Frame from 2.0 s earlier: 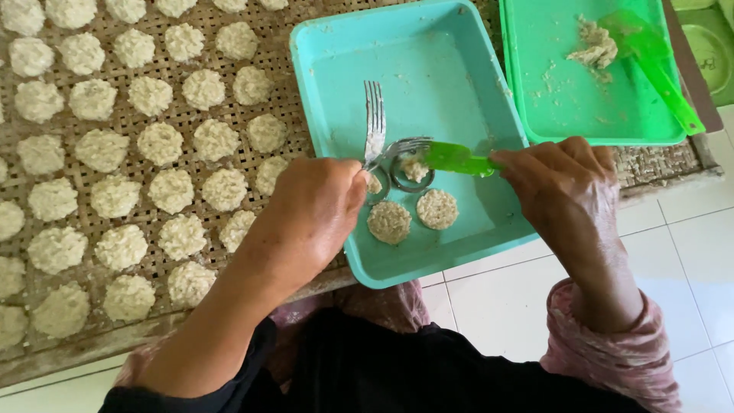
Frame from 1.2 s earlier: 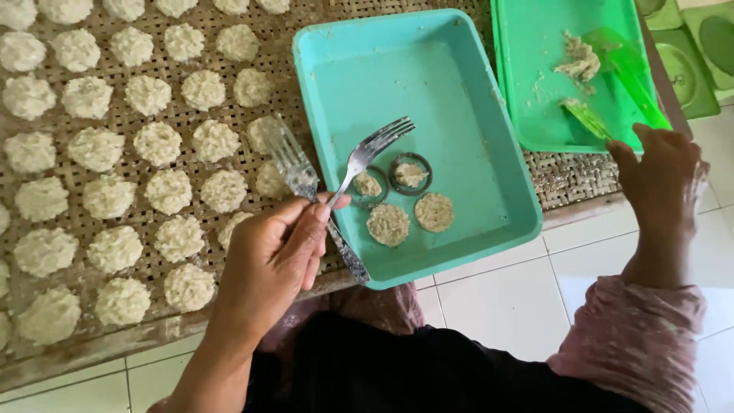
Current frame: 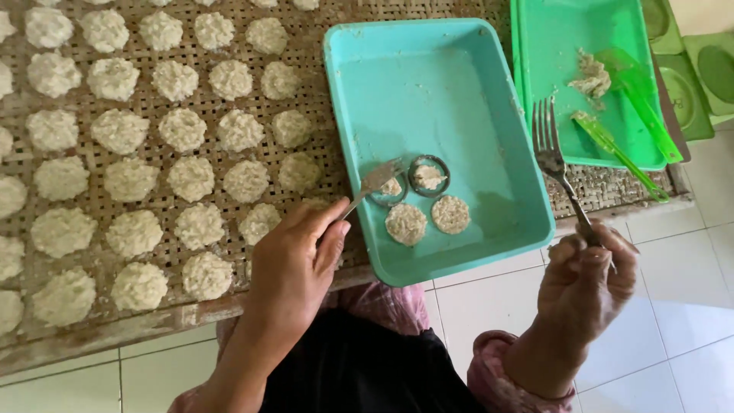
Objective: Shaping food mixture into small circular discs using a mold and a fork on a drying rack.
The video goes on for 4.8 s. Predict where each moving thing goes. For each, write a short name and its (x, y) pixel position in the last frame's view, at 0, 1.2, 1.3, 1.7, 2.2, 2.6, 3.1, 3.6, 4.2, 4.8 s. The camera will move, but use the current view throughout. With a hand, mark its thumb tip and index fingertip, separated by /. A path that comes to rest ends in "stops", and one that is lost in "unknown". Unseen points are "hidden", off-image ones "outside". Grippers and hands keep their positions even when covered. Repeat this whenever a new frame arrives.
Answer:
metal fork with patterned handle: (568, 190) (649, 100) (649, 100) (627, 96) (505, 160) (504, 169) (516, 168) (469, 167) (455, 192) (494, 187)
smaller metal fork: (351, 206) (364, 205) (364, 206) (353, 208) (380, 196) (410, 188) (411, 186) (355, 198) (351, 200) (375, 195)
left hand: (343, 228)/(341, 204) (354, 228)/(357, 203) (353, 228)/(357, 203) (344, 229)/(346, 204) (375, 210)/(372, 188) (397, 208)/(401, 178) (399, 207)/(405, 177) (344, 218)/(350, 193) (341, 222)/(346, 202) (364, 213)/(373, 194)
right hand: (600, 256)/(604, 240) (662, 109)/(660, 98) (667, 115)/(660, 99) (676, 108)/(664, 103) (551, 162)/(543, 157) (545, 167)/(536, 166) (563, 169)/(558, 162) (516, 169)/(509, 164) (492, 208)/(472, 206) (527, 193)/(512, 198)

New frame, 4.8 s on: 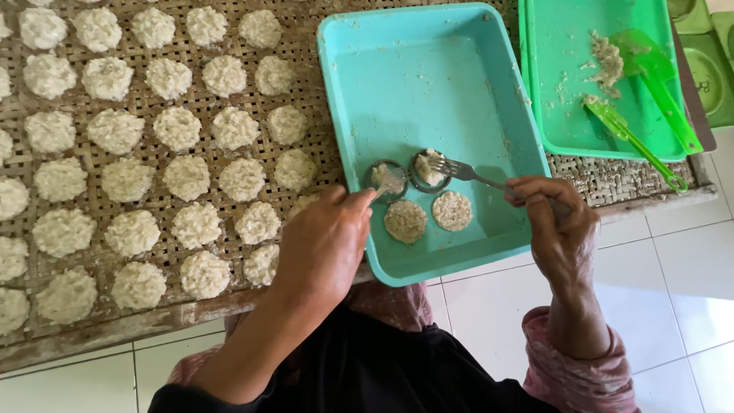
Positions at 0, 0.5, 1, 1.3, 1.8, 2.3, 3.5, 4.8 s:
smaller metal fork: (374, 195) (397, 181) (392, 174) (388, 174) (391, 177) (394, 174) (397, 184) (370, 178)
left hand: (362, 214)/(371, 194) (381, 208)/(388, 185) (376, 196)/(385, 177) (372, 192)/(382, 179) (376, 202)/(384, 180) (376, 197)/(381, 180) (376, 206)/(387, 184) (358, 198)/(362, 177)
right hand: (531, 192)/(516, 198) (531, 202)/(518, 198) (518, 185)/(500, 189) (523, 194)/(505, 198) (533, 200)/(523, 196) (514, 201)/(507, 198) (537, 207)/(526, 202) (535, 199)/(528, 193)

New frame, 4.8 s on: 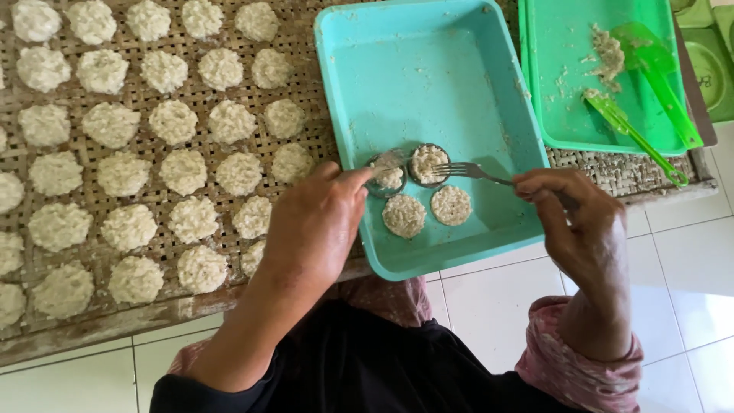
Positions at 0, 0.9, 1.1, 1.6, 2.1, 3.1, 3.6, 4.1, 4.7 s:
metal fork with patterned handle: (502, 181) (486, 158) (510, 168) (513, 174) (452, 181) (464, 173) (447, 192) (460, 181) (451, 182)
smaller metal fork: (369, 173) (367, 182) (370, 181) (384, 179) (341, 194) (355, 200) (359, 200) (355, 196) (342, 190)
left hand: (357, 193)/(361, 172) (359, 206)/(360, 185) (364, 199)/(368, 179) (373, 193)/(376, 179) (329, 216)/(332, 195) (339, 228)/(349, 197) (348, 227)/(354, 207) (343, 219)/(345, 200) (331, 214)/(334, 195)
right hand: (535, 194)/(527, 187) (521, 167)/(509, 163) (550, 176)/(537, 167) (544, 180)/(532, 171) (488, 179)/(471, 183) (496, 185)/(482, 182) (482, 198)/(465, 205) (494, 183)/(478, 189) (486, 180)/(470, 190)

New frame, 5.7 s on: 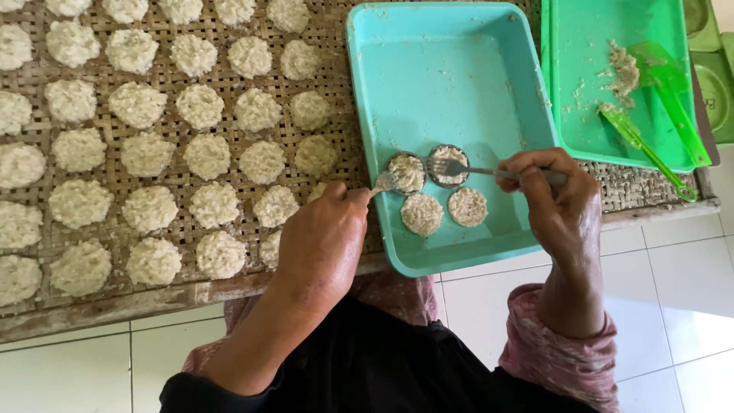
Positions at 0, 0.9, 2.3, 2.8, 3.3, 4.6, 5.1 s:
metal fork with patterned handle: (490, 172) (487, 181) (477, 173) (543, 150) (479, 109) (472, 105) (550, 104)
left hand: (345, 226)/(353, 206) (358, 221)/(367, 190) (351, 209)/(353, 192) (348, 209)/(344, 192) (352, 231)/(361, 207) (341, 244)/(357, 210) (361, 204)/(362, 178)
right hand: (527, 172)/(513, 170) (522, 186)/(510, 183) (512, 177)/(496, 182) (617, 133)/(631, 107) (517, 79)/(516, 77) (501, 68)/(497, 69) (611, 91)/(620, 73)

